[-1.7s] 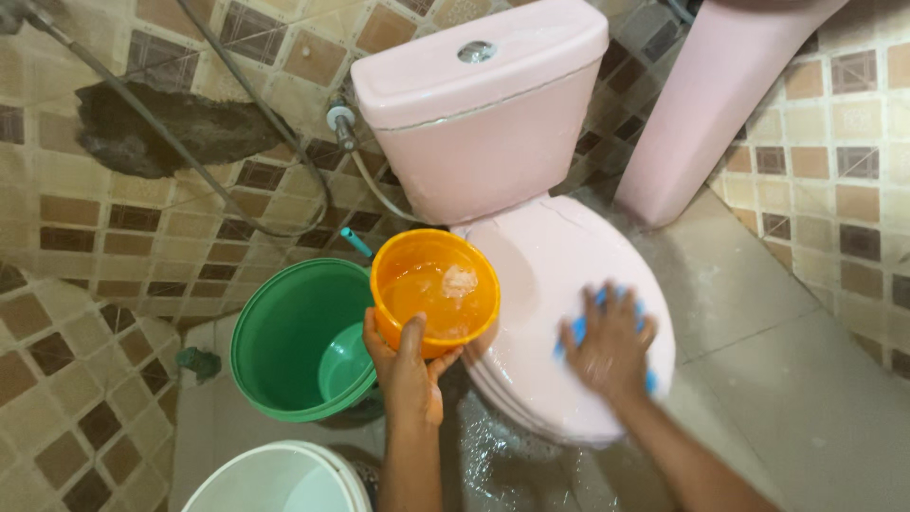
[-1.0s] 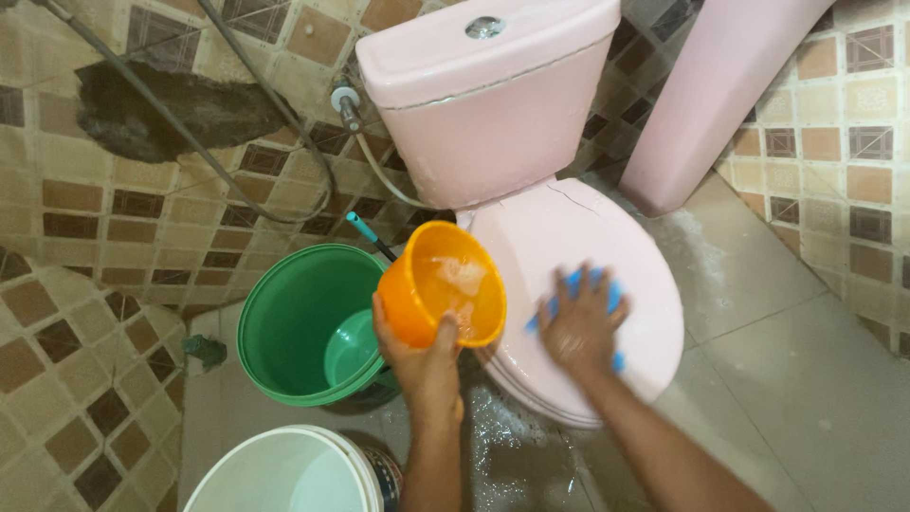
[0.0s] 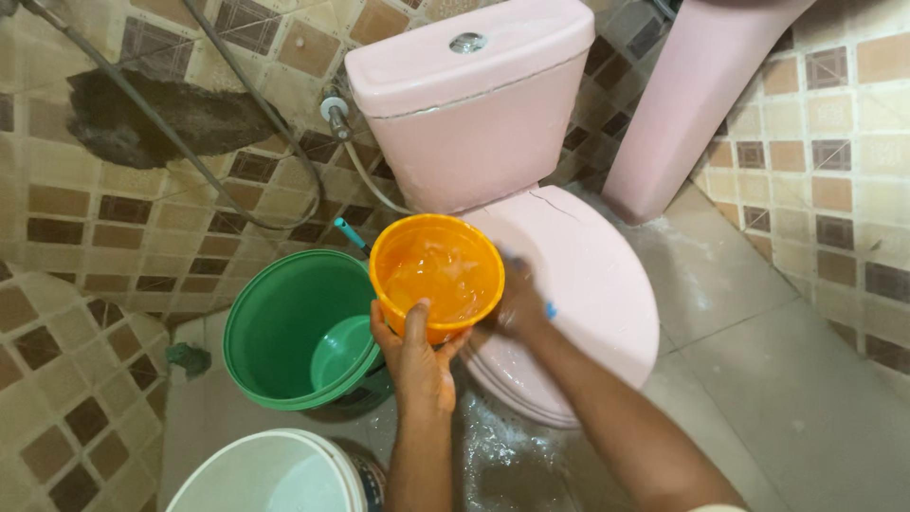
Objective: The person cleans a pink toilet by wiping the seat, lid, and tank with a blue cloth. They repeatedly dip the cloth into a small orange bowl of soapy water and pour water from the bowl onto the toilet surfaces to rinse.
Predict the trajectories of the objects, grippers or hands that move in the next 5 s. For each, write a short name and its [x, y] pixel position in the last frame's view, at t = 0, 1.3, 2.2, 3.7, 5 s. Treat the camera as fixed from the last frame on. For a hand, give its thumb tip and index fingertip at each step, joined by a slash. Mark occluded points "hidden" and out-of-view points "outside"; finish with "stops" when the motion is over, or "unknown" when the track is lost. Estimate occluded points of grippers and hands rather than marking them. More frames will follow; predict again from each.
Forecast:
small orange bowl: [435, 276] [465, 253] [632, 182] [730, 4] [232, 425]
blue cloth: [537, 302] [527, 313] [524, 307] [496, 36] outside
left hand: [421, 305]/[380, 298] [460, 290]/[439, 275] [549, 288]/[544, 266] [502, 14]/[465, 45] outside
right hand: [467, 302]/[466, 259] [522, 300]/[524, 295] [645, 195]/[683, 146] outside [250, 442]/[250, 347]

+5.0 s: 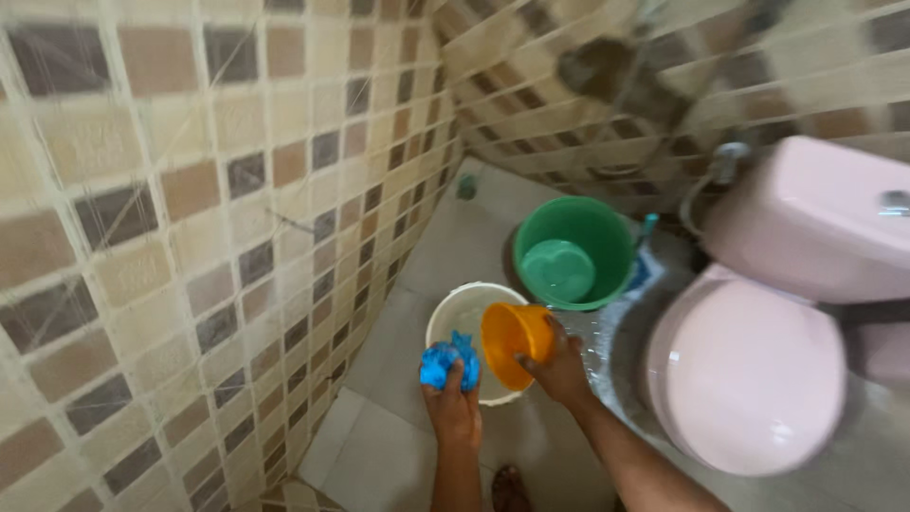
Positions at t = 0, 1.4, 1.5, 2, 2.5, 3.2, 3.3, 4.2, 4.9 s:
small orange bowl: [516, 343] [637, 316] [702, 322] [670, 428] [701, 456] [729, 458] [767, 469] outside outside
blue cloth: [451, 364] [544, 365] [594, 365] [706, 353] [733, 357] [819, 378] [830, 385] outside outside
left hand: [461, 365]/[442, 353] [542, 371]/[535, 346] [592, 366]/[581, 341] [707, 356]/[688, 328] [734, 360]/[716, 332] [825, 379]/[805, 348] [841, 389]/[817, 354] outside outside
right hand: [519, 360]/[550, 314] [655, 337]/[645, 331] [715, 354]/[755, 350] [709, 462]/[692, 453] [709, 487]/[744, 486] [752, 482]/[748, 488] [772, 497]/[803, 510] outside outside

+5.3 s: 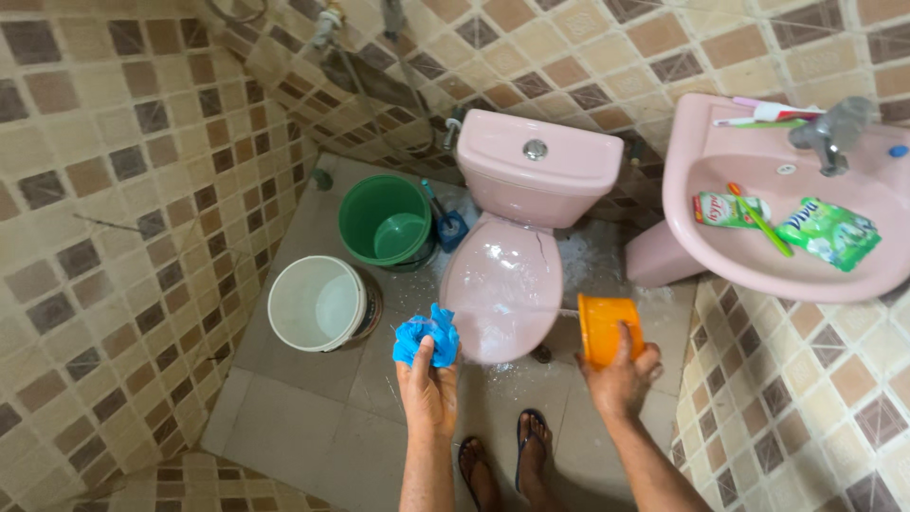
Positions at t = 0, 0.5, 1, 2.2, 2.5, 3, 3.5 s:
small orange bowl: [609, 330] [459, 335] [283, 307] [347, 290] [342, 302] [341, 275] [405, 260]
blue cloth: [427, 337] [285, 377] [187, 377] [324, 307] [339, 299] [342, 275] [450, 258]
left hand: [428, 339]/[423, 327] [283, 380]/[279, 365] [179, 380]/[181, 368] [224, 299]/[239, 287] [249, 306]/[257, 299] [327, 286]/[293, 277] [408, 277]/[369, 270]
right hand: [579, 361]/[625, 324] [458, 346]/[493, 320] [285, 310]/[320, 280] [356, 299]/[345, 283] [353, 295]/[341, 278] [369, 266]/[369, 269] [464, 238]/[453, 239]

